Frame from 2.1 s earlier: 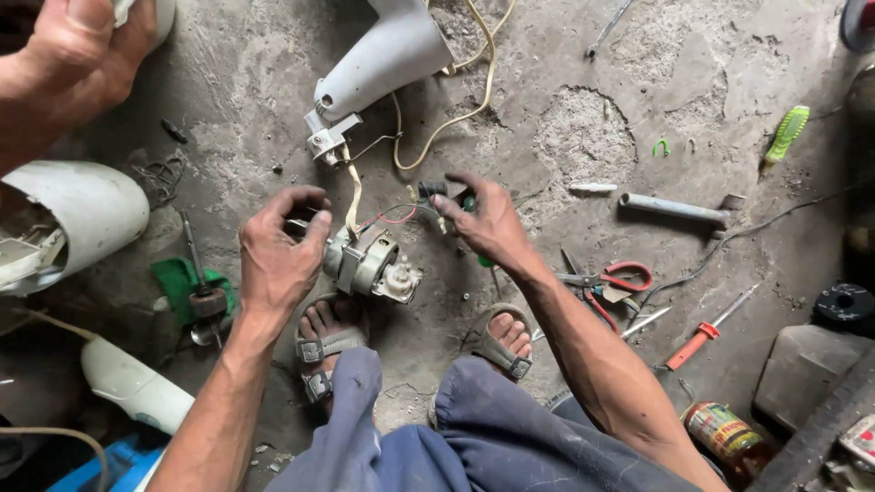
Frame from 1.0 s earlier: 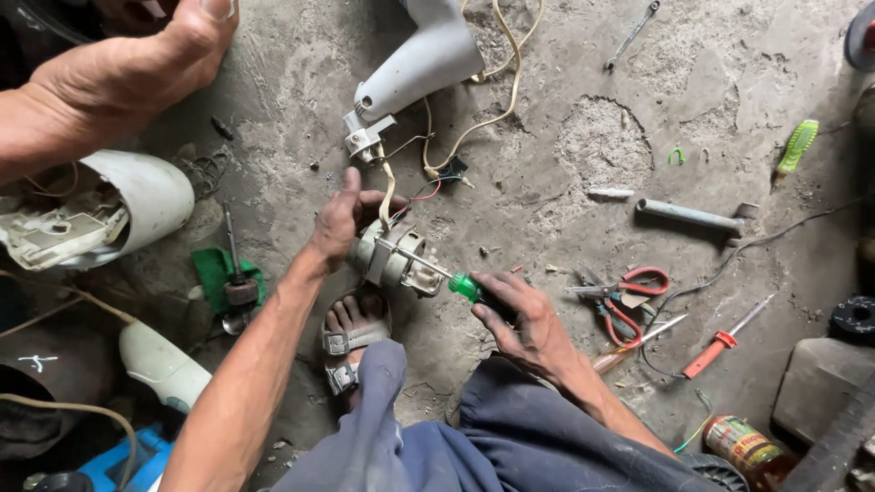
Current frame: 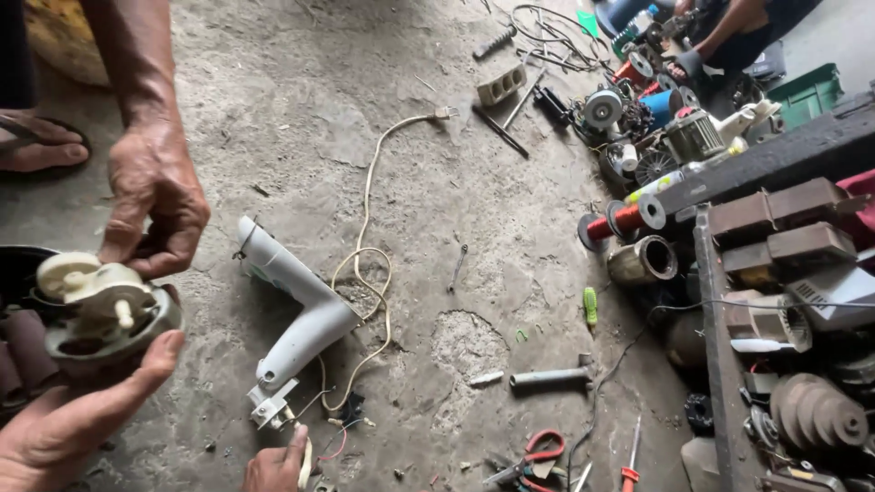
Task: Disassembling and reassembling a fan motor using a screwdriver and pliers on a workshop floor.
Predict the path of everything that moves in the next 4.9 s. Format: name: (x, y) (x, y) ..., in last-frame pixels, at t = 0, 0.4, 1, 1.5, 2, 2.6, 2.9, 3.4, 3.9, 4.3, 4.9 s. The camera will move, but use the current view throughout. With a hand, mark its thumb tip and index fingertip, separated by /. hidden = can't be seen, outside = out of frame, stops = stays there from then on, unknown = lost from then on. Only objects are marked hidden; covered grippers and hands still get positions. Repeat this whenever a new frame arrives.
green and black screwdriver: outside outside outside outside (385, 491) outside outside outside outside outside outside
small metal wrench: (458, 267) (458, 267) (458, 267) (458, 267) (390, 346) outside outside hidden hidden hidden hidden
left hand: (301, 434)/(294, 471) (193, 372)/(230, 348) (312, 431)/(306, 474) (418, 328)/(438, 303) (454, 288)/(455, 281) outside outside outside outside outside outside

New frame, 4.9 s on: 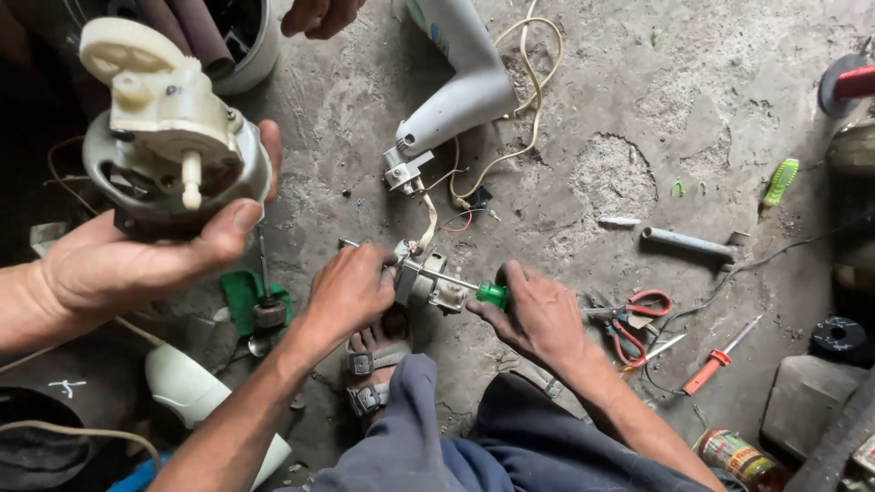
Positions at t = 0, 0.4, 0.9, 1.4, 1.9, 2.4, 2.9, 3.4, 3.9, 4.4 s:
green and black screwdriver: (491, 294) (491, 293) (491, 295) (492, 301) (483, 304) (498, 296) (510, 332) (529, 278) stops
small metal wrench: hidden (353, 255) (320, 256) stops
short metal screw: hidden hidden hidden hidden hidden hidden hidden (413, 264) (396, 281) (412, 292)
left hand: (386, 276)/(390, 279) (375, 244)/(382, 234) (398, 267)/(395, 257) (404, 259)/(403, 251) (403, 268)/(410, 259) (402, 268)/(410, 261) (398, 262)/(405, 257) (404, 265)/(408, 259) (396, 281)/(401, 272) (409, 294)/(414, 286)
right hand: (481, 306)/(501, 287) (480, 305)/(496, 294) (480, 307)/(498, 293) (474, 305)/(494, 293) (464, 304)/(473, 294) (462, 293)/(475, 289) (488, 275)/(500, 280) (426, 278)/(429, 265) (444, 276)/(445, 269) (434, 285)/(432, 282)

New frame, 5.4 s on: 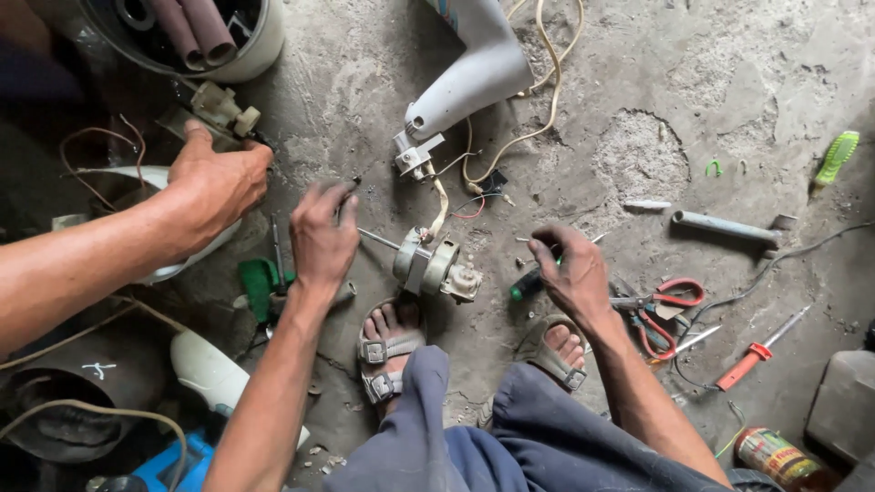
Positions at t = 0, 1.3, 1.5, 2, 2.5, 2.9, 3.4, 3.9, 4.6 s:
green and black screwdriver: (550, 268) (550, 268) (550, 268) (555, 268) (641, 277) (493, 326) (486, 316) (478, 329) (480, 328)
short metal screw: (524, 239) (561, 223) stops
left hand: (353, 197)/(355, 186) (151, 285)/(123, 294) (95, 300)/(40, 320) (334, 270)/(329, 262) (382, 234)/(383, 226) (371, 225)/(380, 220) (374, 223)/(385, 222) (427, 225)/(425, 194) (345, 241)/(332, 233)
right hand: (533, 240)/(532, 237) (495, 269)/(492, 257) (493, 279)/(491, 263) (550, 319)/(534, 267) (699, 293)/(755, 275) (503, 345)/(500, 312) (494, 336)/(490, 304) (491, 314)/(472, 331) (490, 323)/(476, 316)

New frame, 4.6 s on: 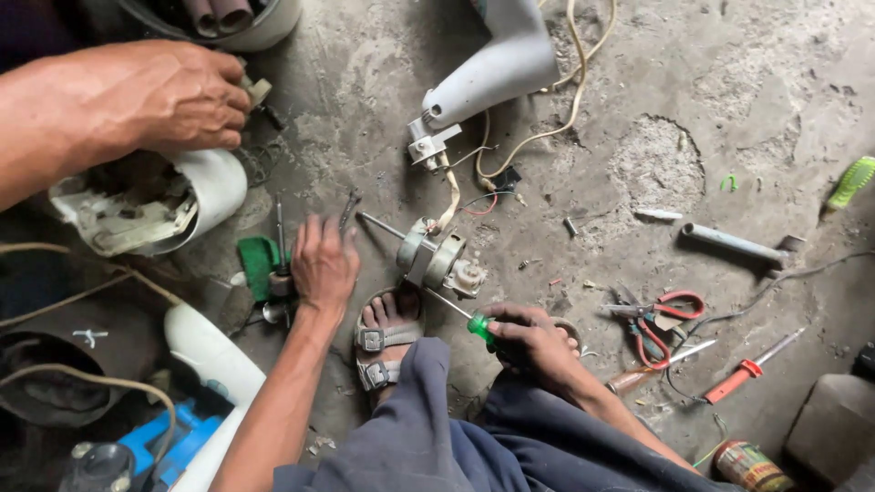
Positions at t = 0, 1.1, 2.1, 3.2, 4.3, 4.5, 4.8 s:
small metal wrench: (344, 219) (398, 298) (402, 296) (331, 246) stops
left hand: (352, 231)/(339, 223) (396, 306)/(399, 295) (402, 308)/(398, 316) (399, 292)/(404, 281) (406, 275)/(406, 279) stops
right hand: (493, 326)/(480, 317) (505, 326)/(485, 322) (483, 335)/(504, 317) (482, 322)/(496, 323) (480, 325)/(496, 325) (480, 325)/(496, 324) (474, 334)/(500, 318)

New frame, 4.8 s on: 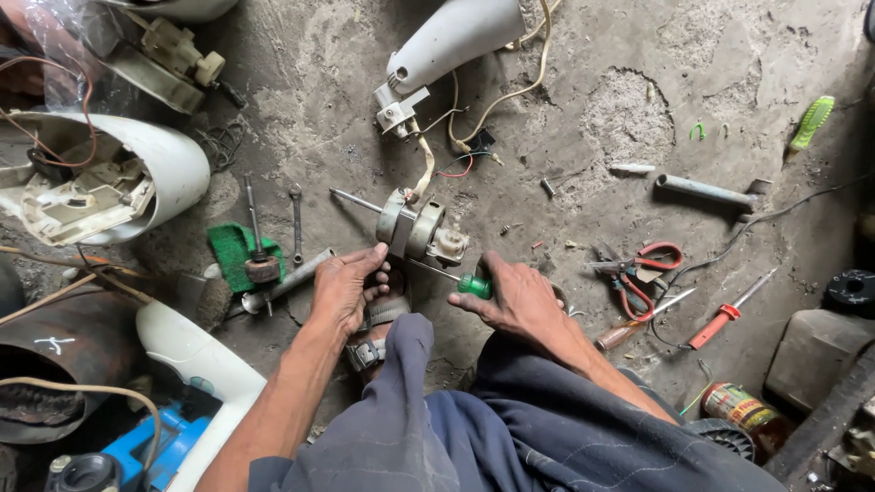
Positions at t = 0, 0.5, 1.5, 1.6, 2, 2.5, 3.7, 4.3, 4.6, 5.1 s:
green and black screwdriver: (473, 286) (474, 282) (455, 284) stops
metal fan motor with gearbox: (413, 228) (415, 228) (402, 223) (406, 223) (414, 228) (424, 222) (438, 224) stops
short metal screw: hidden hidden hidden hidden hidden hidden (434, 234) (424, 234) (433, 239) (548, 171)
left hand: (383, 247)/(384, 252) (381, 245)/(378, 252) (317, 222)/(317, 218) (320, 226)/(319, 220) (316, 238)/(324, 218) (380, 238)/(380, 219) (426, 229)/(426, 219) (424, 234)/(419, 222) (453, 249)/(445, 232) (429, 173)/(426, 149)
right hand: (458, 299)/(483, 281) (463, 295)/(484, 275) (430, 264)/(433, 268) (447, 260)/(448, 259) (459, 245)/(464, 235) (478, 238)/(476, 226) (473, 237)/(468, 227) (472, 236)/(475, 229) (472, 238)/(471, 246) (537, 203)/(533, 197)

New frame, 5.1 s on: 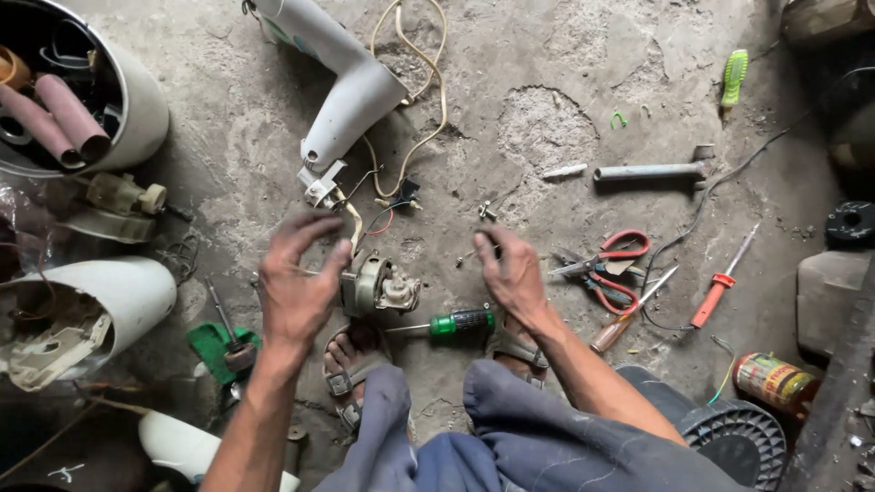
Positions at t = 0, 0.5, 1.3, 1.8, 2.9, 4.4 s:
green and black screwdriver: (442, 325) (442, 325) (442, 325) (445, 331) (480, 285) (479, 276)
metal fan motor with gearbox: (369, 288) (363, 278) (431, 233) (423, 256) (420, 241) (401, 249)
white angled fan stand: (358, 79) (351, 71) (296, 154) (299, 178) stops
cream power cord: (427, 61) (427, 61) (399, 86) (391, 108) stops
small black capacitor with wires: (406, 191) (406, 191) (362, 180) hidden hidden hidden
left hand: (349, 242)/(343, 222) (337, 152)/(313, 119) (308, 236)/(272, 204) (384, 253)/(408, 221) (419, 213)/(411, 221) (234, 297)/(231, 290)
right hand: (475, 236)/(474, 231) (375, 245)/(375, 247) (429, 275)/(424, 225) (469, 336)/(466, 318) (479, 295)/(479, 267) (482, 266)/(475, 266)

